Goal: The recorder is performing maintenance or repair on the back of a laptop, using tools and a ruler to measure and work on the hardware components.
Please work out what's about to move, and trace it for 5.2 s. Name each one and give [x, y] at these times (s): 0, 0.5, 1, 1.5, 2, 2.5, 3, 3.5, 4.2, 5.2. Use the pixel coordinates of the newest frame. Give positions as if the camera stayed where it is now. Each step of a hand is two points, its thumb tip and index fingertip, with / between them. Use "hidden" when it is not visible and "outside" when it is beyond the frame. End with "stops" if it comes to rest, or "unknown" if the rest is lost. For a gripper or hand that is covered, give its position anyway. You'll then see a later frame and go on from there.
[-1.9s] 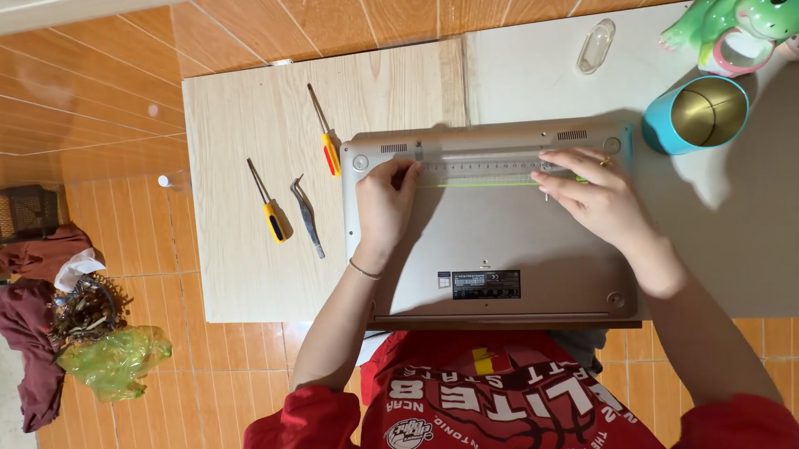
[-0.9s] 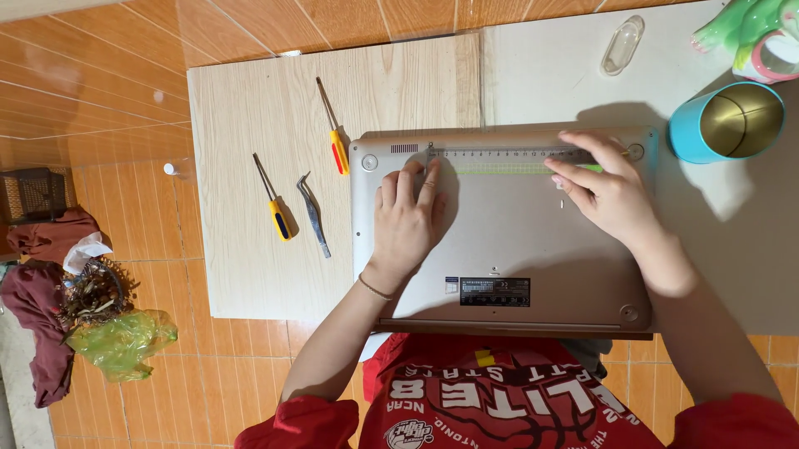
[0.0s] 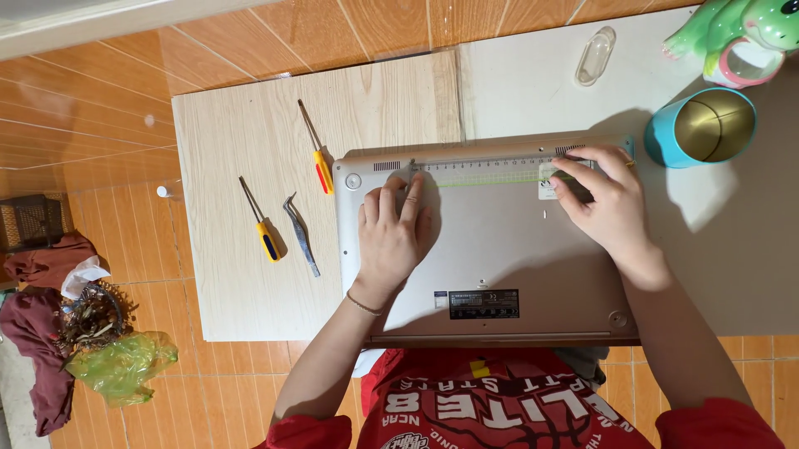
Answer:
yellow and black screwdriver: [262, 228] [262, 228] [262, 228] [262, 228] [262, 228] [262, 228] [254, 229] [275, 192] [477, 136] [364, 151]
left hand: [425, 210]/[416, 174] [423, 209]/[415, 175] [423, 208]/[415, 173] [425, 210]/[410, 170] [425, 211]/[410, 171] [422, 209]/[407, 170] [262, 225]/[249, 225] [278, 197]/[278, 186] [486, 125]/[477, 135] [369, 136]/[357, 147]
right hand: [554, 179]/[558, 163] [553, 176]/[549, 158] [553, 176]/[550, 158] [555, 177]/[551, 159] [550, 177]/[550, 161] [496, 171]/[543, 163] [496, 169]/[546, 158] [504, 177]/[542, 164] stops

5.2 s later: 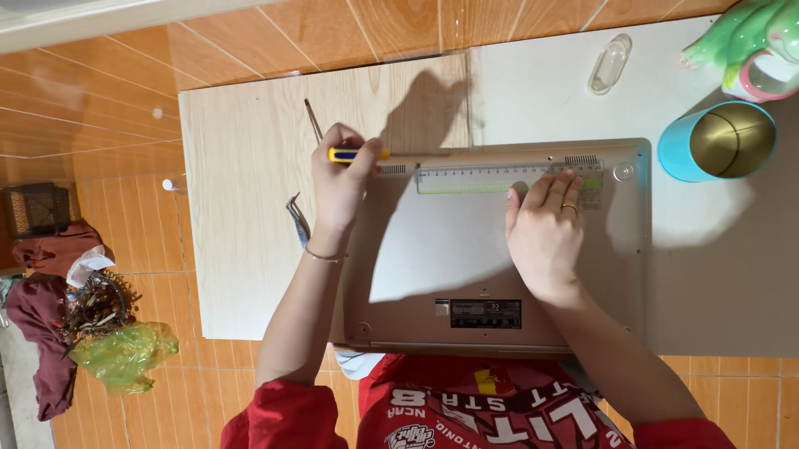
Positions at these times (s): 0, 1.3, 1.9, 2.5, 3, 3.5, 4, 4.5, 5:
clear ruler with green stripe: [507, 178] [512, 186] [504, 188] [531, 183] [522, 174] [509, 178] [574, 195] [600, 192] [606, 189]
silver laptop: [492, 247] [492, 247] [492, 247] [479, 242] [466, 246] [452, 247] [458, 251] stops
yellow and black screwdriver: [375, 155] [257, 235] stops
blue metal can: [718, 142] [718, 142] [718, 142] [718, 142] [718, 142] [718, 142] [717, 149] [785, 152] outside
left hand: [380, 140]/[368, 150] [332, 236]/[327, 216] [419, 201]/[413, 172] [444, 194]/[440, 190] [430, 183]/[428, 177] [419, 184]/[417, 177] [480, 198]/[474, 183] [503, 235]/[503, 209] [551, 245]/[538, 194]
right hand: [515, 189]/[551, 175] [536, 195]/[543, 191] [621, 232]/[649, 215] [626, 199]/[636, 189] [609, 207]/[621, 190] [589, 223]/[610, 198] [685, 199]/[701, 191] [749, 204]/[770, 188] [616, 180]/[634, 161]

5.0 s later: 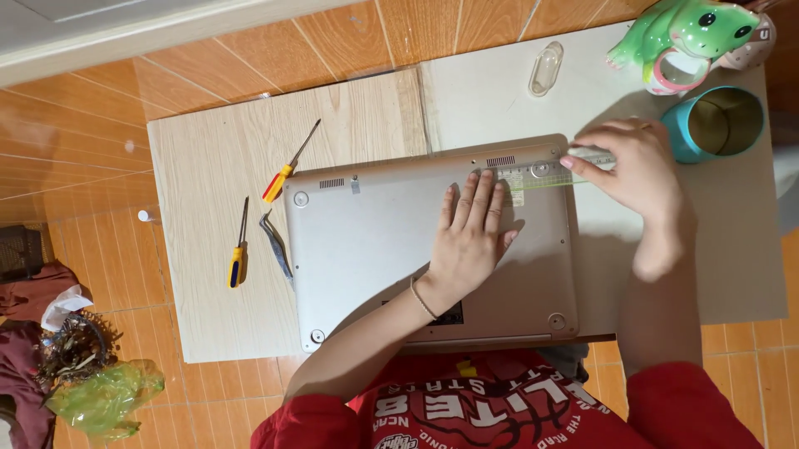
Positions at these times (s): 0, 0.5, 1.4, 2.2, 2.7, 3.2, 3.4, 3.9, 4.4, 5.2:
clear ruler with green stripe: [558, 172] [559, 170] [563, 164] [561, 165] [560, 165] [560, 168] [562, 169] [543, 185] [277, 340] [352, 341]
silver laptop: [431, 247] [431, 247] [431, 247] [431, 247] [431, 247] [431, 247] [431, 247] [431, 247] [431, 247] [462, 233]
left hand: [516, 229]/[498, 183] [509, 229]/[491, 187] [512, 229]/[491, 185] [511, 231]/[489, 184] [511, 227]/[488, 181] [511, 230]/[490, 184] [511, 232]/[490, 184] [454, 207]/[441, 172] [216, 299]/[253, 309] [343, 337]/[334, 333]
right hand: [566, 163]/[581, 145] [586, 160]/[600, 150] [573, 150]/[581, 153] [572, 155]/[579, 154] [571, 154]/[579, 156] [572, 155]/[580, 156] [572, 157]/[580, 156] [579, 174]/[585, 180] [480, 315]/[486, 285] [599, 203]/[613, 222]

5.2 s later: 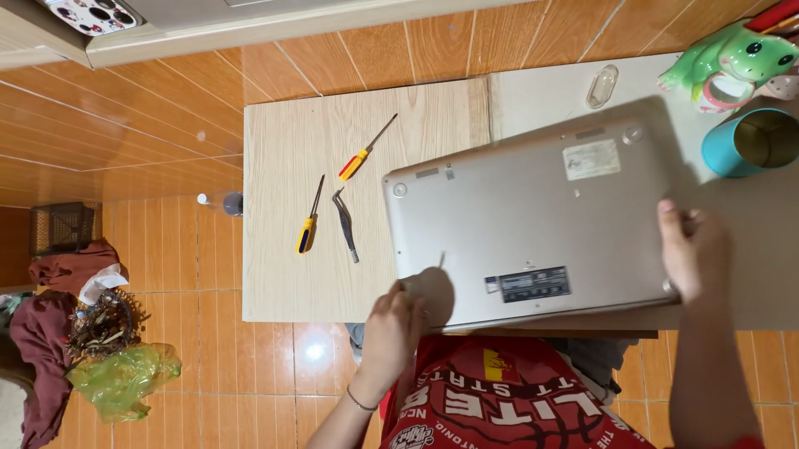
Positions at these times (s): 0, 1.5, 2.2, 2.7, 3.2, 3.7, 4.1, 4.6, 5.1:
clear ruler with green stripe: [422, 303] [479, 192] [499, 132] stops
silver laptop: [531, 220] [506, 236] stops
left hand: [415, 298]/[404, 295] [414, 192]/[381, 163] [409, 139]/[408, 140] [422, 140]/[411, 140] [420, 141]/[412, 137] [421, 140]/[414, 138] [420, 142]/[413, 137] [411, 134]/[415, 140] [415, 133]/[414, 142]
right hand: [662, 206]/[671, 228] [509, 150]/[513, 136] [466, 185]/[488, 139] [470, 193]/[479, 137] [470, 192]/[480, 135] [471, 191]/[484, 135] [472, 191]/[485, 136] [472, 191]/[483, 138] [471, 188]/[491, 137]

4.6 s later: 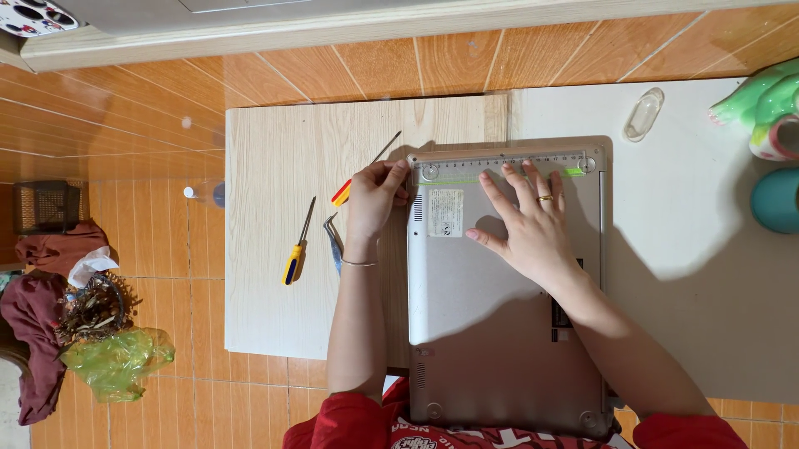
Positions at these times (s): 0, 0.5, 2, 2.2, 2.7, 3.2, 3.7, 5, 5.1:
yellow and black screwdriver: [297, 249] [297, 249] [293, 249] [292, 251] [284, 243] [475, 192] [482, 191] [370, 222] [367, 223]
left hand: [404, 163]/[408, 168] [409, 163]/[407, 171] [316, 246]/[306, 253] [312, 258]/[301, 261] [290, 247]/[290, 242] [471, 214]/[472, 192] [481, 213]/[479, 185] [370, 246]/[370, 228] [372, 247]/[370, 226]
right hand: [468, 234]/[484, 176] [467, 232]/[493, 176] [454, 246]/[484, 176] [452, 247]/[483, 178] [451, 252]/[486, 176] [469, 239]/[484, 178] [469, 232]/[485, 176] [451, 250]/[483, 177] [451, 249]/[483, 177]

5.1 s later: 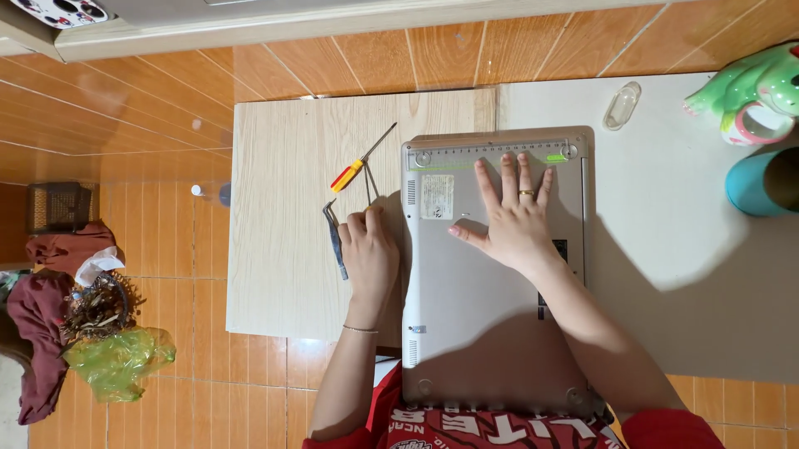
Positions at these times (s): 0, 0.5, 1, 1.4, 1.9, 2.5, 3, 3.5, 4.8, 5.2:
clear ruler with green stripe: [491, 155] [484, 165] [547, 156] [567, 165] [571, 167] [563, 167] [575, 155] [570, 154] stops
small clear plastic case: [622, 106] [622, 106] [622, 106] [622, 106] [624, 96] [656, 105] stops
left hand: [377, 229]/[375, 210] [421, 163]/[401, 165] [460, 154]/[460, 158] [482, 188]/[479, 157] [491, 207]/[494, 168] [497, 205]/[503, 164] [497, 203]/[498, 168] stops
right hand: [452, 231]/[484, 162] [456, 226]/[476, 165] [650, 142]/[626, 143] [611, 155]/[618, 161] [606, 117]/[607, 114] [564, 170]/[564, 163] [602, 161]/[600, 185] [614, 153]/[638, 151] [585, 154]/[605, 147] [581, 153]/[605, 146]

